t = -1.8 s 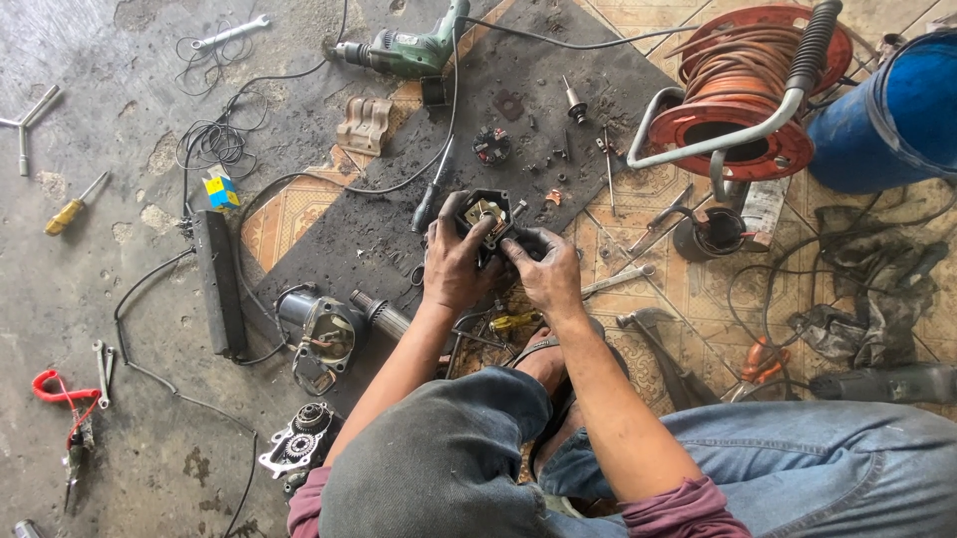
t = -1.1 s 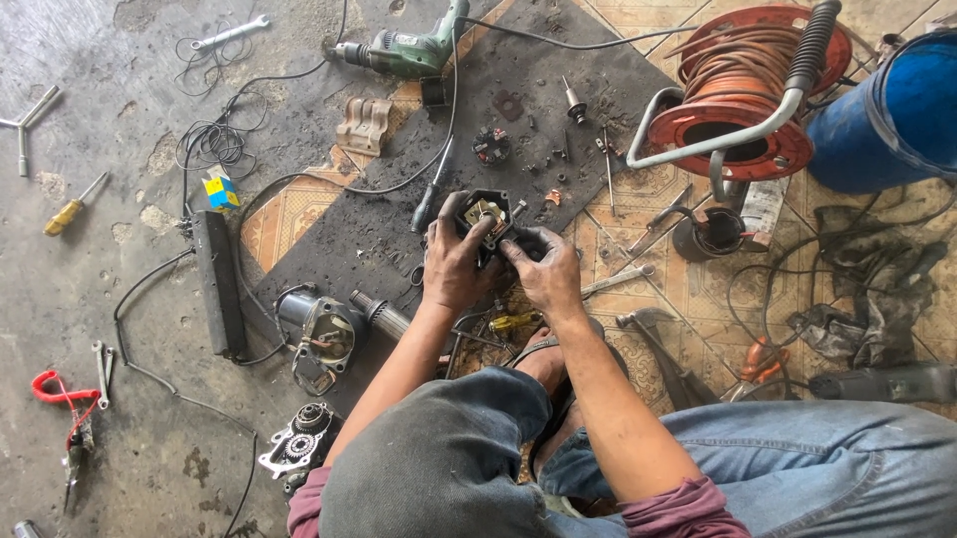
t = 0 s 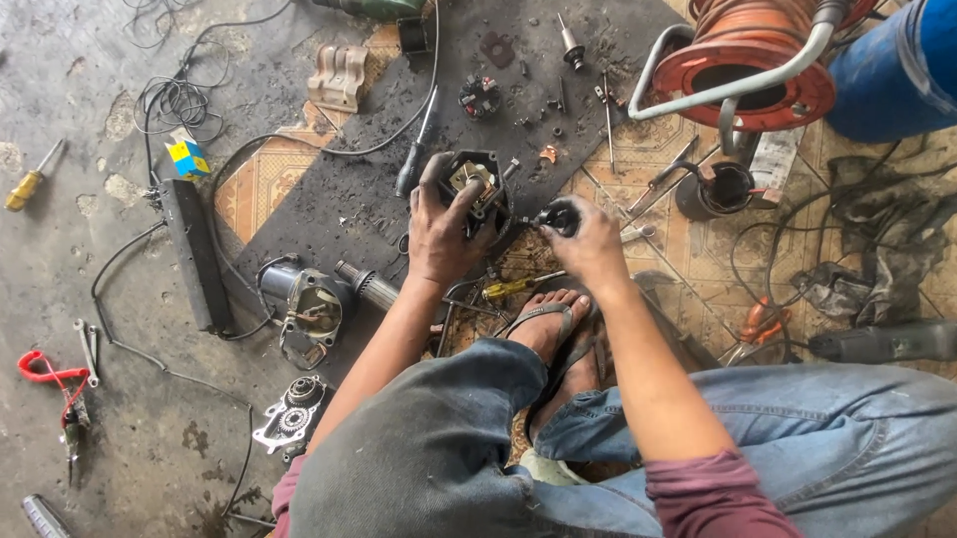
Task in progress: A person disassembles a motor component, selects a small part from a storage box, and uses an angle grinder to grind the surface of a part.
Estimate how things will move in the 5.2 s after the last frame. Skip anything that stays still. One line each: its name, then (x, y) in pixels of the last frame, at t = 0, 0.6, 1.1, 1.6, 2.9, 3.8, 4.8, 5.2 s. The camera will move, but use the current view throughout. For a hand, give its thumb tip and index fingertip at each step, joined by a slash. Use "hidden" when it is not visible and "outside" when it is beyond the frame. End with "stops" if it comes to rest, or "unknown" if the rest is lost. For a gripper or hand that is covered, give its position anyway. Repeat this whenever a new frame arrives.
black starter motor housing: (473, 191) (476, 190) (474, 189) (473, 188) (468, 190) (526, 237) stops
small dark metal gear: (561, 218) (580, 239) (579, 244) (578, 237) (588, 236) (783, 371) (753, 438) (726, 475)
left hand: (493, 222)/(482, 187) (496, 217)/(485, 185) (495, 216)/(484, 185) (494, 215)/(483, 184) (497, 222)/(482, 181) (754, 397)/(745, 333) (731, 445)/(724, 417) (727, 479)/(719, 450)
right hand: (546, 233)/(552, 211) (580, 251)/(578, 231) (578, 251)/(575, 235) (575, 244)/(577, 237) (584, 249)/(589, 242) (762, 381)/(831, 356) (782, 474)/(777, 462) outside

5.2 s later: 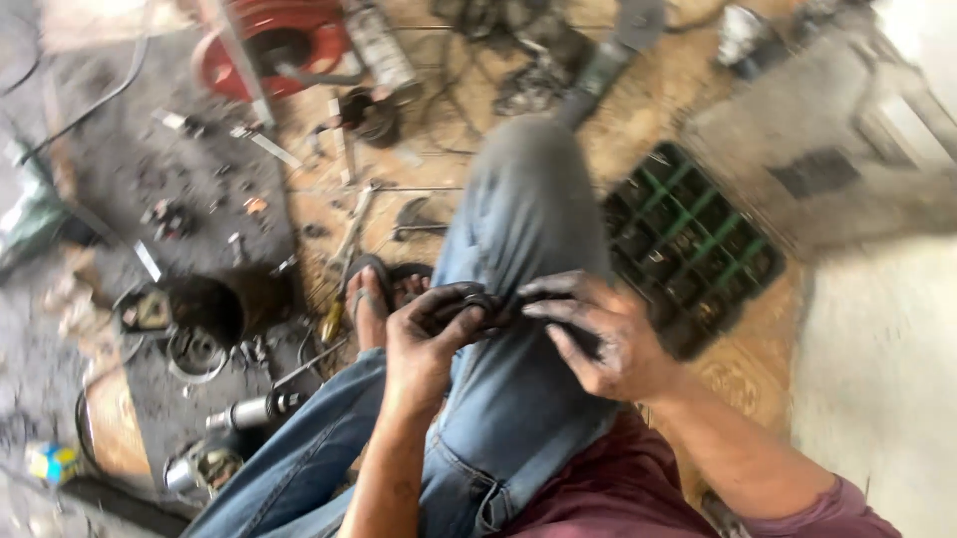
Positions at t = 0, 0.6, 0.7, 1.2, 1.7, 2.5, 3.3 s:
small dark metal gear: (483, 306) (510, 334) (509, 340) (526, 354) (520, 368) (448, 295) (366, 216)
left hand: (476, 312)/(471, 294) (507, 340)/(526, 327) (503, 347)/(520, 324) (523, 371)/(533, 340) (509, 377)/(531, 352) (425, 294)/(433, 257) (381, 215)/(371, 204)
right hand: (550, 323)/(526, 310) (693, 325)/(687, 313) (694, 320)/(688, 308) (673, 277)/(670, 269) (677, 289)/(686, 276) (583, 295)/(581, 260) (608, 187)/(599, 174)

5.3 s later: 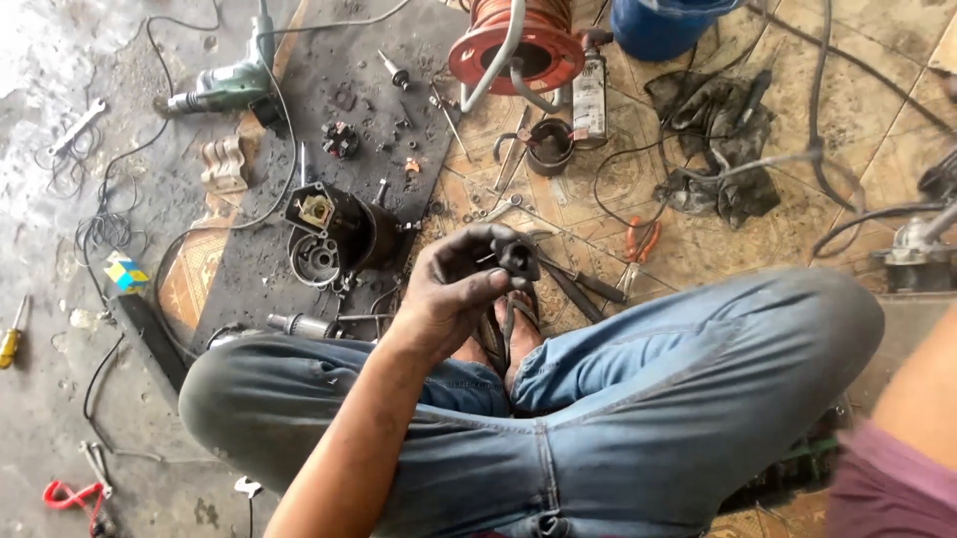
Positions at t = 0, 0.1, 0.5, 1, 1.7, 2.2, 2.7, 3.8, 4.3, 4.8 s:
small dark metal gear: (517, 259) (539, 263) (611, 346) (547, 276) (456, 178) (453, 185) (460, 184) stops
gray angle grinder: hidden hidden (705, 190) (699, 190) (584, 280) (575, 281) (563, 283) stops
left hand: (508, 277)/(510, 234) (533, 287)/(534, 235) (601, 367)/(638, 306) (606, 364)/(627, 314) (463, 188)/(445, 167) (457, 190)/(438, 174) (463, 192)/(444, 177) (468, 193)/(452, 177) stops

